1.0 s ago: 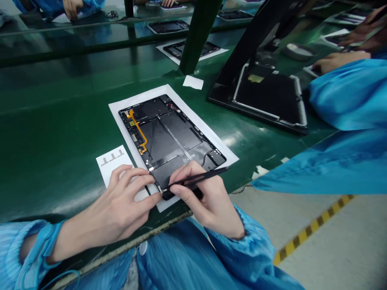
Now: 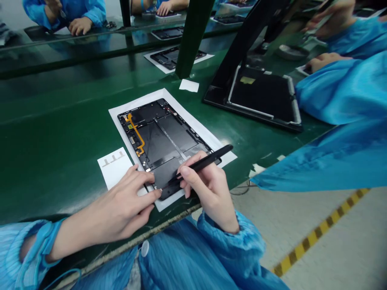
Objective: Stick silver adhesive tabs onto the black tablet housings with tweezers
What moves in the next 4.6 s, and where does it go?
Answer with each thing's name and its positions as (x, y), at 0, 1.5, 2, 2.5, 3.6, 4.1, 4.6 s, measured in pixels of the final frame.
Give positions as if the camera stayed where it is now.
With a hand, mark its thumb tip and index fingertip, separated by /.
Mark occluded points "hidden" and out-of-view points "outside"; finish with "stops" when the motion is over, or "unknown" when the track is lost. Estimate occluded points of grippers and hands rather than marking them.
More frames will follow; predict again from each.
black tweezers: (203, 163) (200, 165) (206, 165) (200, 161) hidden hidden (226, 154)
black tablet housing on white sheet: (167, 145) (175, 139) (88, 72) hidden outside stops
black tablet housing on white sheet: (177, 58) (177, 58) (177, 58) (177, 58) (142, 63) (157, 96) (175, 137)
white backing sheet of adhesive tabs: (119, 172) (119, 172) (119, 172) (119, 172) (102, 165) (105, 166) (100, 167)
left hand: (148, 200)/(162, 195) (126, 91)/(126, 94) (19, 52)/(26, 57) unknown
right hand: (180, 164)/(183, 171) (183, 165)/(183, 178) (187, 161)/(187, 177) (185, 154)/(186, 173) (124, 83)/(127, 77) unknown

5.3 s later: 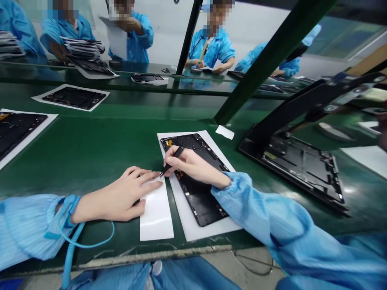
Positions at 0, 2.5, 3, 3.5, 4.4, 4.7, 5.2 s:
black tweezers: (172, 160) hidden (253, 244) (253, 245) (250, 248) stops
black tablet housing on white sheet: (198, 177) (198, 177) (198, 177) (204, 181) stops
white backing sheet of adhesive tabs: (155, 209) (154, 191) stops
left hand: (144, 198)/(164, 184) (197, 216)/(189, 205) (188, 246)/(186, 246) (178, 242)/(190, 239) (174, 238)/(191, 241) (173, 238)/(189, 241) (177, 239)/(194, 238)

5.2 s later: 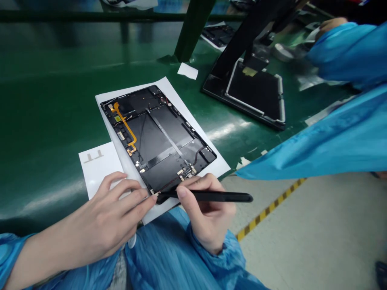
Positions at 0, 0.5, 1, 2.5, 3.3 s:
black tweezers: (209, 196) (204, 195) (202, 193) (203, 195) (198, 183)
left hand: (138, 211)/(158, 201) (140, 209)/(156, 200) (140, 208)/(156, 200) (134, 197)/(153, 193) (136, 200)/(153, 198)
right hand: (179, 184)/(185, 195) (171, 187)/(178, 195) (169, 186)/(177, 194) (170, 190)/(176, 197) (170, 188)/(172, 188)

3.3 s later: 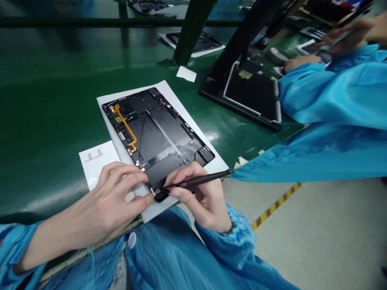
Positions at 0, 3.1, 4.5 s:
black tweezers: (197, 180) (209, 168) hidden
black tablet housing on white sheet: (157, 139) hidden outside
black tablet housing on white sheet: (194, 42) (194, 42) (112, 15)
right hand: (169, 186)/(172, 185) (189, 162)/(184, 175) (114, 33)/(116, 22)

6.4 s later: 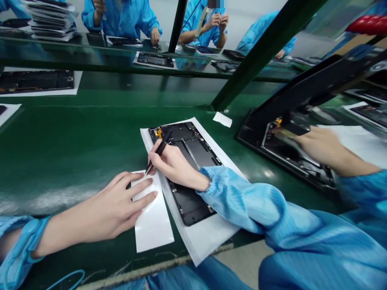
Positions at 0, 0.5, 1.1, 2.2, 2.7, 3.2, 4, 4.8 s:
black tweezers: (158, 151) (157, 154) (157, 153) (158, 150) (155, 154) (156, 154) (253, 230) (246, 234)
white backing sheet of adhesive tabs: (151, 211) (151, 210) (152, 210) (151, 210) (151, 210) (151, 209) (148, 191) (148, 191)
silver adhesive tab: hidden hidden hidden hidden hidden hidden (188, 216) (183, 225)
left hand: (141, 207)/(158, 195) (142, 208)/(157, 195) (140, 207)/(153, 194) (139, 206)/(151, 192) (140, 205)/(151, 191) (140, 204)/(154, 191) (171, 236)/(182, 230) (170, 237)/(181, 233)
right hand: (148, 153)/(152, 161) (148, 152)/(153, 159) (146, 150)/(154, 156) (146, 148)/(155, 152) (142, 148)/(153, 154) (140, 149)/(154, 157) (219, 213)/(221, 223) (212, 214)/(217, 229)

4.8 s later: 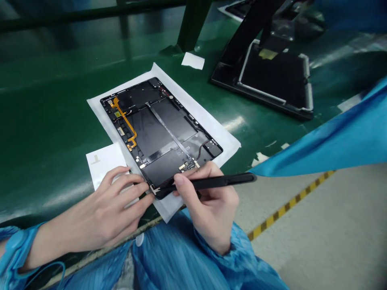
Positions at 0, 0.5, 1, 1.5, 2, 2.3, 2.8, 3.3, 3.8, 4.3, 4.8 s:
black tweezers: (209, 182) (208, 181) (207, 181) (208, 181) (202, 177) (200, 176) (203, 174) (198, 177) (198, 179) (197, 178) (200, 182)
left hand: (139, 206)/(153, 199) (140, 205)/(153, 196) (138, 206)/(155, 195) (140, 204)/(156, 194) (140, 206)/(156, 195) (141, 204)/(157, 195) (140, 206)/(156, 194) (139, 205)/(156, 195) (134, 198)/(153, 187) (133, 195)/(153, 187) (135, 194)/(153, 188)
right hand: (176, 173)/(181, 186) (176, 172)/(181, 186) (175, 172)/(180, 188) (175, 174)/(179, 181) (167, 172)/(172, 182) (167, 171)/(171, 183) (170, 168)/(174, 177) (167, 171)/(172, 185) (170, 172)/(178, 184) (169, 172)/(178, 185) (167, 179)/(172, 190)

